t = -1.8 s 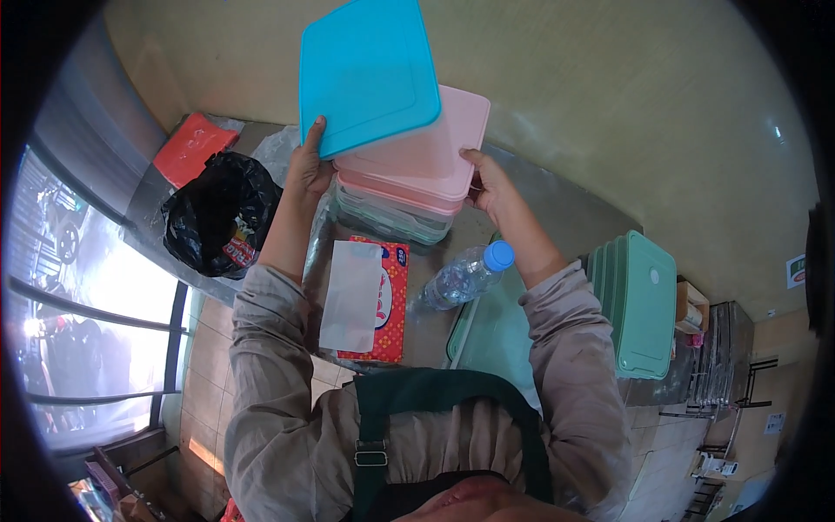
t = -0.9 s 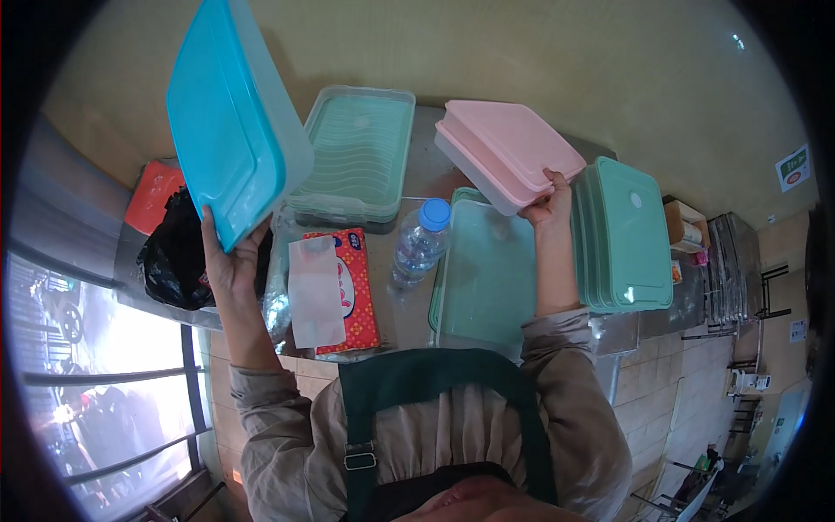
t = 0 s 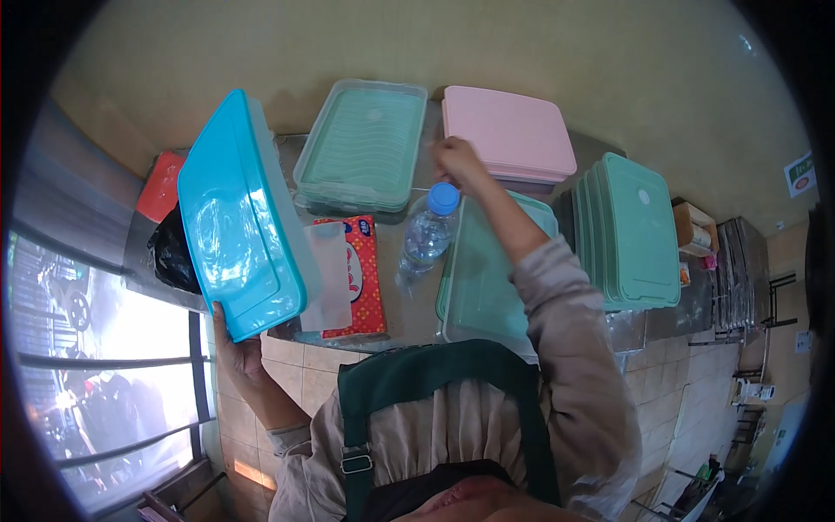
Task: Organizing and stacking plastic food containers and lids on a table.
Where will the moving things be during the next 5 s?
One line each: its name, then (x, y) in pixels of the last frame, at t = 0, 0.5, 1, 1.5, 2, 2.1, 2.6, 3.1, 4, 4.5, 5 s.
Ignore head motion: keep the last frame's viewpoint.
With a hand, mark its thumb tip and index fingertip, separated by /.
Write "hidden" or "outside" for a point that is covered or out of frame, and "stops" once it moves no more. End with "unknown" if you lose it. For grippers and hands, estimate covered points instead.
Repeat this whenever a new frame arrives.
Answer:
container with blue lid: (244, 219) (247, 224) (250, 216) (246, 215) (219, 241) (213, 247) (200, 277) (207, 269) (208, 263) (210, 245) (150, 354)
clear ribbed container: (364, 141) (408, 79) (665, 189) (640, 229) stops
container with green lid: (360, 159) (360, 159) (360, 159) (360, 159) (360, 159) (360, 159) (358, 152) (355, 145) stops
left hand: (214, 307)/(224, 292) (217, 311)/(228, 295) (220, 302)/(233, 289) (220, 299)/(232, 288) (207, 321)/(217, 308) (206, 326)/(214, 314) (201, 352)/(209, 340) (206, 346)/(215, 334) (203, 335)/(214, 324) (199, 323)/(207, 312) (178, 415)/(182, 401)
right hand: (431, 150)/(436, 156) (483, 104)/(481, 106) (703, 242)/(699, 238) (683, 265)/(683, 265) (637, 163)/(639, 146) (557, 151)/(550, 132) (410, 206)/(400, 199) (416, 181)/(406, 174) (386, 212)/(364, 192) (391, 200)/(365, 184) (373, 196)/(340, 186)

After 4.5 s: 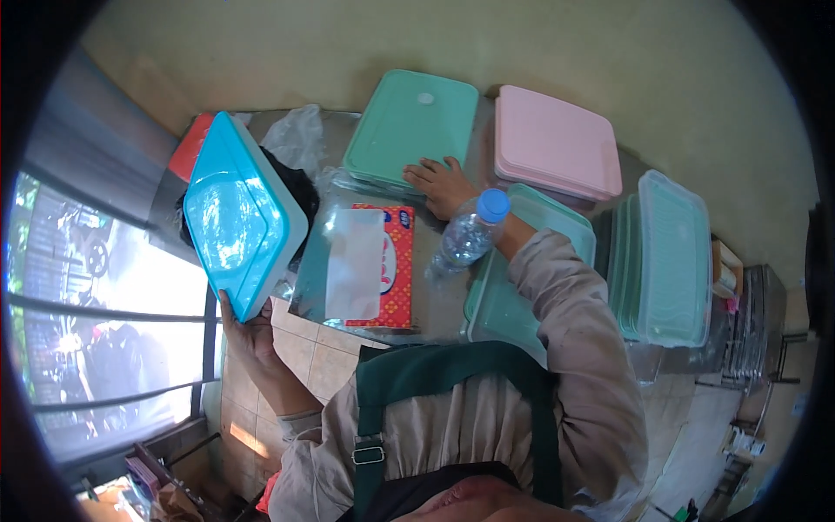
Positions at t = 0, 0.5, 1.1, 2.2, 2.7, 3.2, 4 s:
container with blue lid: (241, 217) (167, 317) (161, 363) (187, 306) (194, 392) (184, 286) (327, 187)
container with green lid: (412, 130) (412, 131) (410, 126) (436, 68) (420, 19) (785, 154) (744, 296)
left hand: (220, 294)/(230, 282) (186, 380)/(191, 366) (191, 415)/(194, 399) (208, 387)/(215, 367) (229, 448)/(229, 432) (194, 349)/(200, 333) (256, 255)/(273, 249)
right hand: (433, 195)/(409, 176) (415, 188)/(383, 174) (416, 172)/(399, 160) (465, 72)/(447, 37) (476, 25)/outside unknown

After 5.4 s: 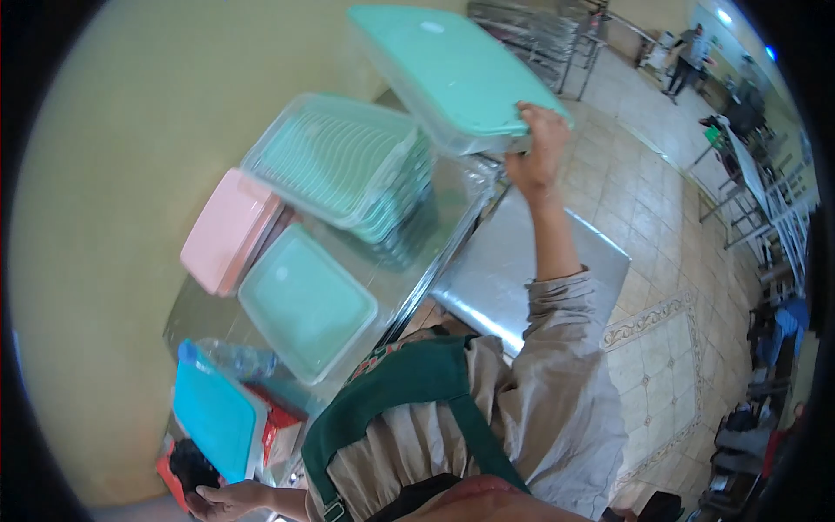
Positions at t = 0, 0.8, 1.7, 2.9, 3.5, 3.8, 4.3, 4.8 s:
clear ribbed container: (333, 157) (300, 142) (229, 235) stops
container with green lid: (454, 76) (480, 81) (435, 88) (457, 88) (466, 92) (466, 93) (323, 125) (294, 146)
stack of green-lidded containers: (363, 185) (363, 185) (363, 185) (345, 166) (345, 166) (342, 161) (344, 187) (344, 187)
left hand: (198, 484)/(189, 487) (313, 203)/(291, 209) (340, 227)/(316, 198) (358, 215)/(347, 186) (361, 235)/(355, 198) (351, 228)/(345, 193) (355, 250)/(332, 224) (322, 369)/(314, 363)
right hand: (518, 139)/(524, 111) (539, 146)/(546, 122) (516, 143)/(518, 115) (510, 139)/(514, 110) (512, 142)/(516, 112) (511, 142)/(514, 113) (399, 137)/(379, 123) (388, 163)/(360, 146)

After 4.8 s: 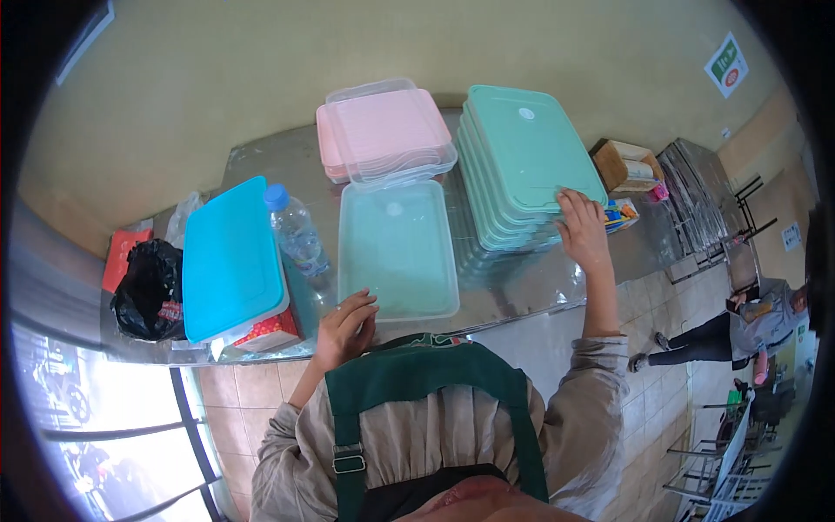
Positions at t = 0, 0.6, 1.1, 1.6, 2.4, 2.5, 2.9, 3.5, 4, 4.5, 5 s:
clear ribbed container: (389, 133) (389, 133) (389, 133) (389, 133) (371, 143) (373, 142) (425, 147) (426, 192) (440, 212) (439, 211) (430, 220)
container with green lid: (534, 147) (569, 176) stops
green lid: (397, 249) (397, 249) (401, 246) (508, 249) (524, 222) (516, 209) (466, 177) (439, 202) (454, 212) (450, 212) (434, 222)
clear plastic container: (398, 252) (399, 252) (391, 252) (390, 267) (396, 218) stops
left hand: (370, 316)/(374, 307) (345, 300)/(337, 296) (334, 313)/(333, 309) (335, 317)/(329, 312) (362, 176)/(367, 175) (361, 189)/(365, 183) (369, 255)/(376, 236) (358, 274)/(370, 251) (355, 235)/(384, 227) (362, 259)/(380, 237) (379, 289)/(366, 247)
right hand: (561, 223)/(561, 194) (475, 271)/(477, 263) (462, 283)/(457, 275) (583, 315)/(581, 286) (572, 311)/(571, 295) (562, 305)/(562, 289) (525, 265)/(527, 252) (521, 276)/(516, 269) (533, 290)/(530, 277) (529, 286)/(524, 276) (523, 295)/(519, 285)

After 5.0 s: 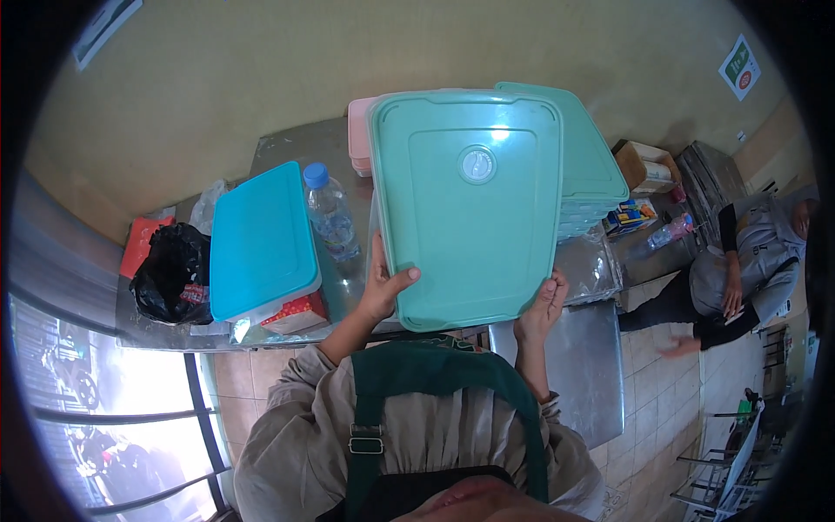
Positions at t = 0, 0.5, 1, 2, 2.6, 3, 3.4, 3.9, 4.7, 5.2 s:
clear ribbed container: (465, 206) (460, 203) (477, 195) (491, 200) (469, 248) (546, 266) (537, 266) (548, 299) (586, 300) (538, 240)
green lid: (468, 209) (449, 204) (442, 199) (440, 204) (441, 301) (467, 302) (488, 297) (492, 307) (508, 281) (494, 242)
left hand: (414, 271)/(401, 231) (370, 254)/(379, 232) (345, 257)/(377, 239) (353, 249)/(382, 247) (374, 289)/(385, 275) (386, 286)/(390, 283) (401, 285)/(398, 274) (445, 281)/(421, 240) (458, 272)/(444, 233) (454, 252)/(421, 222)
right hand: (551, 284)/(547, 274) (546, 279)/(537, 272) (536, 280)/(532, 278) (519, 307)/(524, 283) (503, 346)/(515, 311) (600, 347)/(601, 273) (625, 326)/(618, 274) (538, 313)/(573, 248) (447, 315)/(481, 250) (553, 269)/(551, 245)

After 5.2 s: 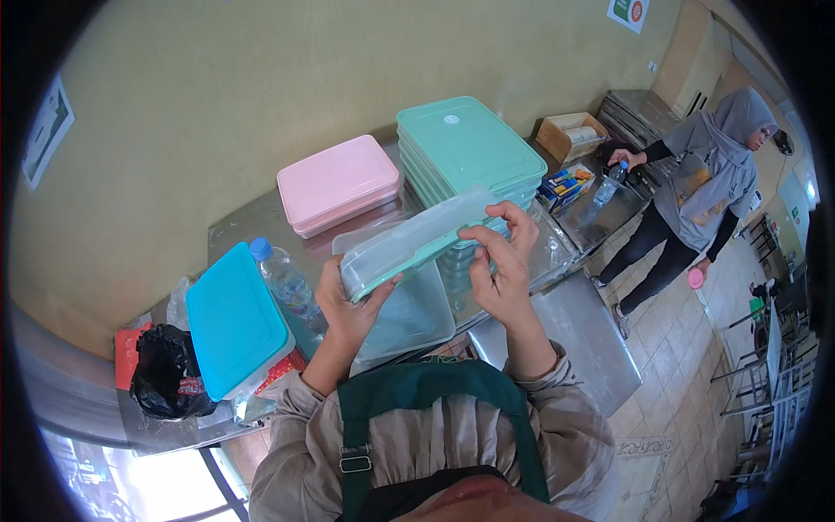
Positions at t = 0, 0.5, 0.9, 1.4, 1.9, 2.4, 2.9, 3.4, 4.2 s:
clear ribbed container: (417, 236) (418, 241) (423, 243) (391, 204) (400, 225) (375, 182) (364, 189) (400, 186) (527, 255)
green lid: (423, 256) (423, 262) (426, 266) (402, 235) (408, 246) (389, 214) (364, 186) (400, 186) (520, 261)
left hand: (394, 277)/(357, 261) (401, 282)/(364, 262) (405, 277)/(371, 257) (371, 251)/(336, 235) (380, 267)/(345, 247) (358, 233)/(320, 218) (270, 195)/(286, 185) (280, 195)/(304, 181) (397, 194)/(420, 187)
right hand: (483, 259)/(471, 238) (479, 257)/(466, 241) (480, 261)/(468, 250) (500, 265)/(505, 262) (421, 278)/(447, 244) (497, 254)/(529, 233) (512, 251)/(524, 228) (448, 291)/(449, 270) (613, 340)/(609, 312)

